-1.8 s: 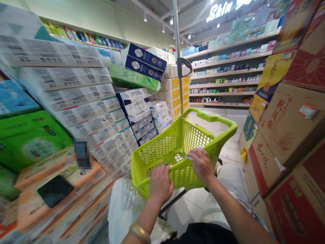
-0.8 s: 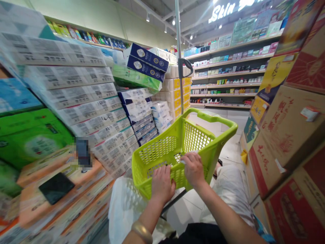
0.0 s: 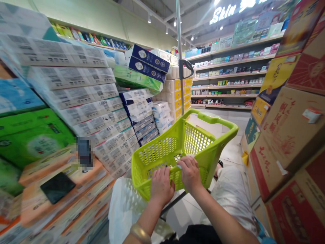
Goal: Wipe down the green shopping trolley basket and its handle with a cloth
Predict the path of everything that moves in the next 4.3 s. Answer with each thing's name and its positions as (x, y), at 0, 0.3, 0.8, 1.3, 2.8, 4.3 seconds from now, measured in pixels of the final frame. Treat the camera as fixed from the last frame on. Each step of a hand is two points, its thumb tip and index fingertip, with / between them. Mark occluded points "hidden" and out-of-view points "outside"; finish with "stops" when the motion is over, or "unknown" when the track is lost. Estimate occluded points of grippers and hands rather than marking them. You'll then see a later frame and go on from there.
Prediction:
small white cloth: (180, 165) (190, 160) (185, 162) (204, 149) (185, 160) (221, 141)
left hand: (170, 181)/(170, 169) (169, 181)/(169, 169) (168, 180)/(169, 170) (168, 177)/(169, 167) (165, 177)/(167, 168) (187, 172)/(189, 155)
right hand: (184, 164)/(178, 163) (192, 160)/(185, 159) (189, 161)/(183, 160) (203, 152)/(196, 151) (189, 160)/(182, 159) (224, 141)/(216, 140)

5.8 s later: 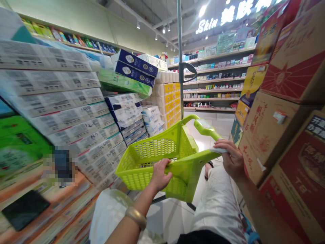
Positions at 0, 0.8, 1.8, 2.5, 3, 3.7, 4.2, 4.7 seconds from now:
green shopping trolley: (168, 157) (169, 161) (163, 150) (159, 150) stops
small white cloth: (219, 150) (220, 157) (183, 172) (182, 140) (170, 142) (169, 156) (170, 158) (174, 154)
left hand: (168, 173)/(171, 165) (159, 162)/(155, 171) (177, 172)/(176, 154) (169, 165)/(164, 170) stops
right hand: (222, 149)/(214, 149) (221, 158)/(215, 157) (189, 169)/(178, 168) (185, 143)/(176, 140) (173, 142)/(167, 143) (175, 157)/(165, 154) (176, 159)/(167, 154) (181, 156)/(172, 151)

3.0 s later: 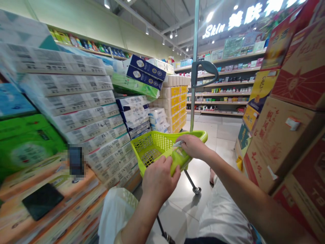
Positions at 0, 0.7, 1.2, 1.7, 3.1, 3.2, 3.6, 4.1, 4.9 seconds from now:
small white cloth: (178, 144) (177, 157) (179, 159) (182, 155) (184, 145) (175, 151) (182, 145) (180, 144) (178, 148)
right hand: (181, 144)/(174, 144) (183, 158)/(174, 155) (184, 160)/(176, 155) (189, 158)/(181, 152) (187, 146)/(180, 145) (181, 151)/(173, 151) (185, 146)/(178, 146) (183, 145)/(176, 146) (183, 149)/(175, 149)

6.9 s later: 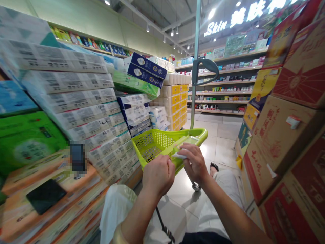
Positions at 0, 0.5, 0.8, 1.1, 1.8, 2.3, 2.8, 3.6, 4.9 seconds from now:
small white cloth: (179, 156) (189, 145) (196, 138) (193, 141) (171, 155) (179, 148) (194, 145) (182, 158) (185, 139)
left hand: (169, 160)/(170, 165) (170, 163)/(170, 166) (170, 163)/(169, 167) (170, 163)/(169, 167) (170, 164)/(169, 167) (170, 165)/(169, 168) (170, 164)/(169, 169) (170, 165)/(168, 169) (172, 168)/(170, 172)
right hand: (185, 158)/(177, 155) (194, 147)/(187, 145) (200, 140)/(193, 139) (197, 143)/(190, 141) (173, 152)/(167, 157) (185, 148)/(176, 149) (196, 151)/(190, 145) (188, 161)/(180, 156) (186, 139)/(183, 141)

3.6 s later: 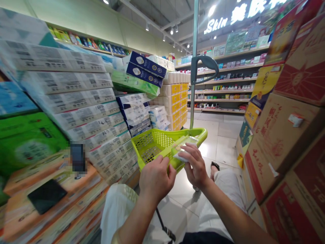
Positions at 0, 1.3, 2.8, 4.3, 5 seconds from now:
green shopping trolley: (167, 147) (165, 148) (159, 146) (172, 158) (167, 168)
small white cloth: (181, 158) (185, 138) (179, 159) (166, 151) (147, 125)
left hand: (169, 165)/(168, 169) (171, 167)/(169, 172) (172, 163)/(177, 152) (158, 159)/(156, 140) (156, 167)/(152, 141)
right hand: (187, 161)/(179, 155) (186, 138)/(182, 140) (186, 160)/(180, 157) (163, 152)/(163, 139) (156, 138)/(150, 126)

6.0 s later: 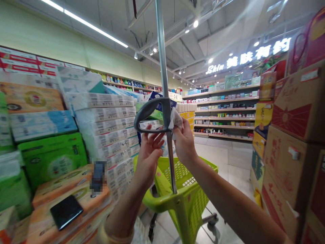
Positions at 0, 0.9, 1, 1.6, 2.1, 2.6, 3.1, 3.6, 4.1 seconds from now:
green shopping trolley: (180, 190) (178, 194) (178, 193) (178, 194) (182, 192) (182, 183) (178, 180) (175, 179) (174, 179)
small white cloth: (176, 121) (141, 123) (142, 139) (172, 133) (179, 180) (184, 197) (174, 193) (171, 190) (174, 185)
left hand: (164, 151)/(153, 126) (155, 148)/(148, 128) (155, 147)/(149, 129) (149, 141)/(148, 129) (171, 186)/(171, 167) (178, 193)/(180, 175) (173, 196)/(169, 188) (166, 195)/(165, 183) (167, 192)/(165, 181)
right hand: (173, 126)/(175, 120) (150, 121)/(139, 119) (147, 130)/(138, 130) (169, 133)/(164, 132) (176, 184)/(171, 183) (187, 195)/(183, 195) (182, 202)/(176, 186) (169, 192)/(164, 183) (169, 189)/(166, 190)

